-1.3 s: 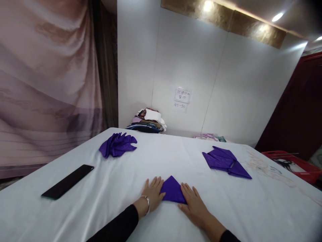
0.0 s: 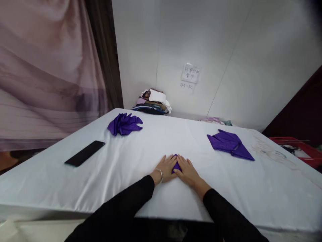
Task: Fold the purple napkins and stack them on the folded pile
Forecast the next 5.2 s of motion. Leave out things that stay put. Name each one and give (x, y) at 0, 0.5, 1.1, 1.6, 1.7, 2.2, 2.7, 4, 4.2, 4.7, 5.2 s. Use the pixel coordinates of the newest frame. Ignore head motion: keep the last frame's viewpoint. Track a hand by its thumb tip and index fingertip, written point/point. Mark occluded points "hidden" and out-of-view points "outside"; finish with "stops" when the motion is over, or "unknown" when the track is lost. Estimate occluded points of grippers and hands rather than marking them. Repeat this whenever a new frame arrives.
purple napkin folded into a triangle: (176, 165) (176, 165) (178, 165) (180, 166) (179, 166) (179, 164) (179, 165) (180, 167) (180, 168) (181, 166) (184, 166)
left hand: (178, 173)/(179, 159) (163, 176)/(161, 162) (178, 176)/(175, 162) (176, 176)/(175, 160) (176, 176)/(174, 160) (176, 175)/(173, 161) (171, 172)/(173, 163) (174, 154)/(171, 155) (173, 156)/(170, 157) (170, 156)/(169, 150) (169, 159)/(168, 158)
right hand: (174, 169)/(176, 157) (184, 175)/(185, 161) (187, 176)/(188, 163) (166, 167)/(170, 156) (168, 166)/(171, 156) (188, 176)/(190, 164) (193, 180)/(190, 167) (197, 172)/(197, 174) (196, 169)/(198, 172) (197, 163)/(199, 168) (198, 159)/(198, 160)

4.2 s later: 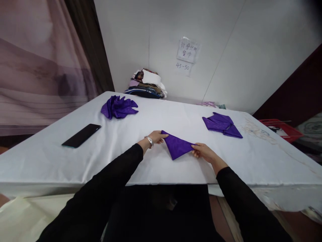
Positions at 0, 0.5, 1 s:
right hand: (191, 146)/(193, 149) (192, 142)/(194, 146) (193, 139)/(193, 139)

